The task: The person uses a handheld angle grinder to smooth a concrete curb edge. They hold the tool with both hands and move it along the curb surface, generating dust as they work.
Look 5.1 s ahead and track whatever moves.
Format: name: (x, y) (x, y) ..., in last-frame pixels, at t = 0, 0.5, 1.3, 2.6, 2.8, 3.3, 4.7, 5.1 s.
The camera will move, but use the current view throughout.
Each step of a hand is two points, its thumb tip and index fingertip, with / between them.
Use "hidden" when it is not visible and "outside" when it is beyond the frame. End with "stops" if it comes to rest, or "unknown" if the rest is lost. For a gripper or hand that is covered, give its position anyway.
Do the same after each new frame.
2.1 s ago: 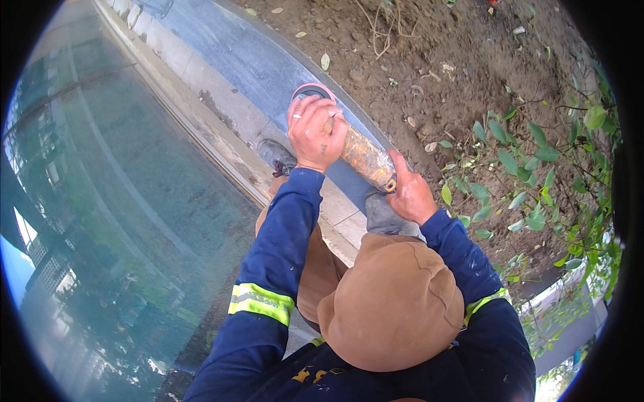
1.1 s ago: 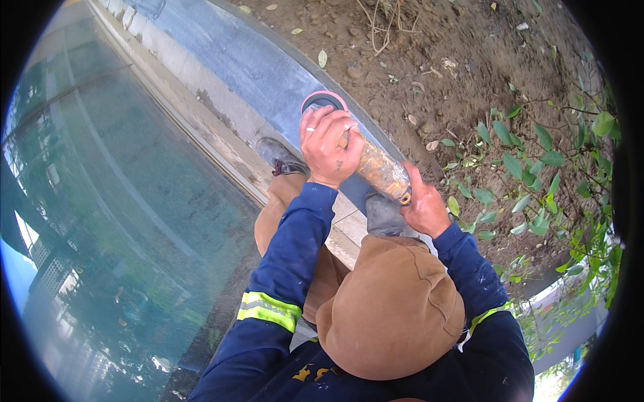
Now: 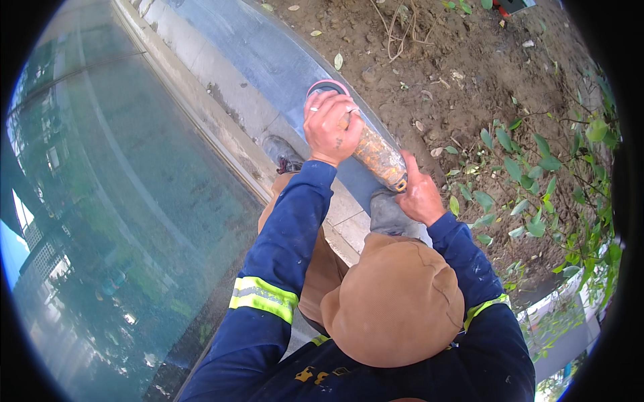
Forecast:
worn orange angle grinder with pink-rimmed disc: (366, 144) (377, 149) (378, 150) (369, 155) (377, 147) (368, 163) (365, 154) (348, 140)
left hand: (354, 115)/(354, 111) (368, 120)/(368, 116) (367, 119)/(368, 116) (356, 126)/(358, 122) (364, 117)/(365, 113) (352, 134)/(355, 131) (354, 130)/(350, 130) (331, 117)/(328, 115)
right hand: (403, 193)/(402, 153) (408, 197)/(410, 158) (409, 197)/(410, 159) (405, 203)/(404, 163) (409, 196)/(410, 157) (405, 207)/(402, 168) (415, 194)/(408, 151) (406, 177)/(390, 134)

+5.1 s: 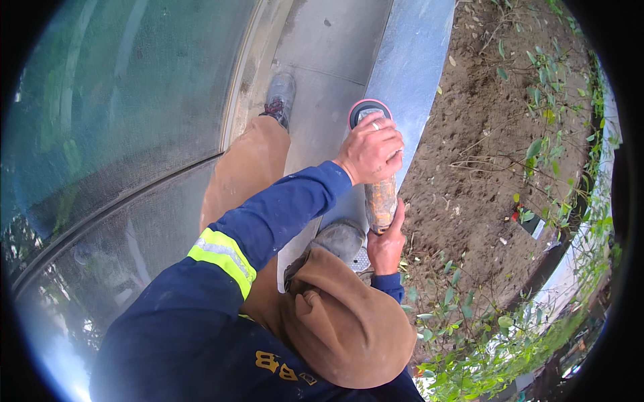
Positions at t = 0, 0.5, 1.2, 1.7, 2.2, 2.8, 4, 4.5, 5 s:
worn orange angle grinder with pink-rimmed disc: (378, 172) (375, 187) (376, 173) (379, 166) (392, 172) (396, 181) (400, 187) (411, 193) (406, 184)
left hand: (399, 153)/(399, 149) (393, 169)/(393, 166) (396, 151)/(394, 149) (398, 145)/(396, 144) (415, 155)/(414, 151) (420, 168)/(418, 164) (427, 177)/(426, 172) (438, 184)/(436, 180) (432, 174)/(431, 170)
right hand: (375, 231)/(402, 200) (373, 241)/(398, 212) (377, 229)/(402, 197) (378, 226)/(404, 193) (384, 229)/(411, 200) (383, 237)/(412, 210) (384, 240)/(415, 216) (390, 244)/(422, 222) (386, 237)/(418, 214)

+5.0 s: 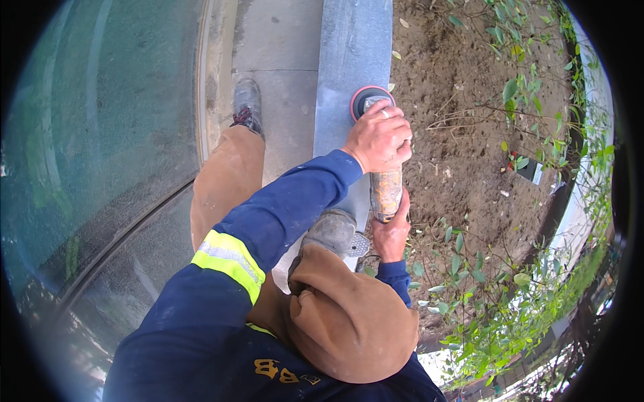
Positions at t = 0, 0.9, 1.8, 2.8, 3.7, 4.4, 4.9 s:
worn orange angle grinder with pink-rimmed disc: (383, 159) (399, 160) (388, 156) (367, 169) (369, 137) (355, 128) (372, 125)
left hand: (407, 142)/(404, 139) (425, 146)/(422, 143) (412, 139)/(411, 134) (387, 151)/(387, 148) (388, 111)/(386, 108) (369, 100)/(367, 97) (390, 97)/(387, 95)
right hand: (378, 217)/(405, 186) (389, 216)/(417, 188) (383, 212)/(410, 182) (367, 227)/(391, 196) (371, 198)/(394, 162) (366, 191)/(386, 151) (377, 187)/(399, 149)

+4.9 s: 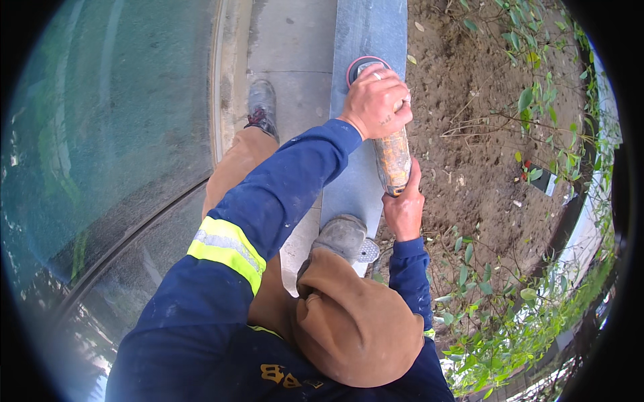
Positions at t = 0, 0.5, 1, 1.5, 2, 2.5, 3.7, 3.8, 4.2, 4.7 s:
worn orange angle grinder with pink-rimmed disc: (386, 132) (374, 156) (364, 136) (373, 159) (370, 146) (383, 147) (384, 180) (393, 164) (401, 186) (397, 166)
left hand: (404, 104)/(402, 101) (390, 129)/(388, 127) (375, 103)/(372, 101) (387, 134)/(384, 133) (384, 119)/(381, 116) (383, 185)/(388, 175) (297, 132)/(301, 129) (295, 130)/(298, 127) (367, 172)/(372, 163) (421, 151)/(417, 145)
right hand: (390, 194)/(413, 157) (382, 215)/(403, 178) (378, 195)/(396, 156) (383, 218)/(402, 182) (384, 208)/(402, 168) (387, 211)/(411, 177) (383, 239)/(405, 209) (391, 226)/(413, 195) (395, 244)/(419, 217) (391, 223)/(417, 195)

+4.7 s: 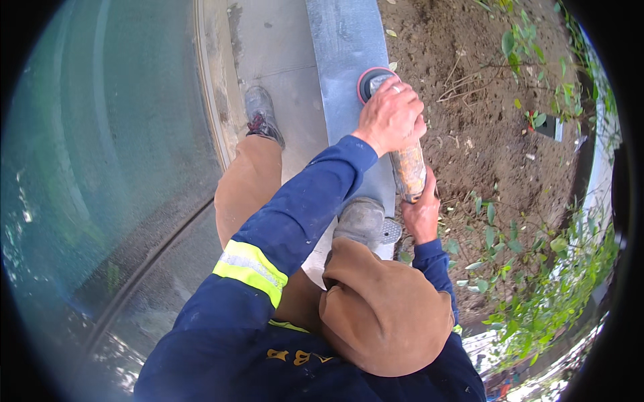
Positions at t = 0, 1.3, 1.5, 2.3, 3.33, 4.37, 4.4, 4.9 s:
worn orange angle grinder with pink-rimmed disc: (401, 140) (387, 144) (386, 134) (387, 144) (386, 139) (391, 128) (386, 127) (371, 137)
left hand: (419, 119)/(414, 114) (399, 111)/(401, 108) (399, 101)/(400, 99) (398, 109)/(400, 107) (396, 105)/(397, 103) (400, 93)/(403, 92) (394, 91)/(397, 90) (373, 102)/(376, 101)
right hand: (407, 200)/(427, 166) (391, 200)/(410, 163) (391, 194)/(409, 157) (392, 200)/(409, 163) (392, 196)/(409, 159) (395, 186)/(413, 150) (392, 185)/(409, 149) (385, 194)/(397, 155)

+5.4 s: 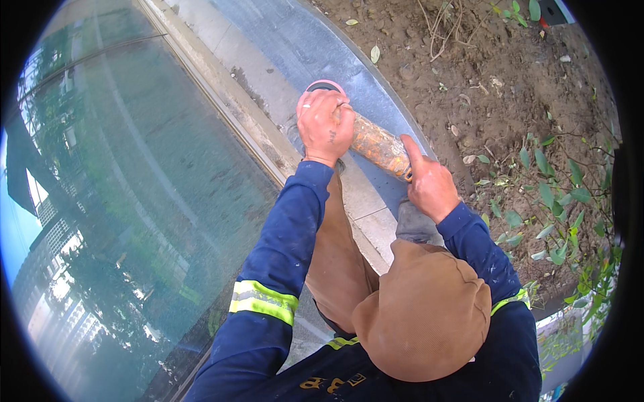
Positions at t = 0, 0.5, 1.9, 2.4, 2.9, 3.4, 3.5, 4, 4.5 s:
worn orange angle grinder with pink-rimmed disc: (366, 138) (392, 125) (394, 138) (383, 125) (380, 144) (403, 139) (406, 135) (383, 135) (402, 146)
left hand: (345, 104)/(346, 103) (375, 89)/(376, 86) (376, 109)/(374, 106) (368, 95)/(364, 95) (362, 118)/(360, 116) (396, 113)/(390, 113) (399, 108)/(393, 109) (369, 107)/(366, 107) (390, 118)/(387, 116)
right hand: (417, 178)/(406, 135) (437, 173)/(431, 128) (442, 182)/(432, 139) (439, 168)/(428, 124) (433, 184)/(422, 141) (450, 186)/(444, 143) (451, 182)/(446, 140) (436, 179)/(427, 135) (445, 192)/(442, 149)

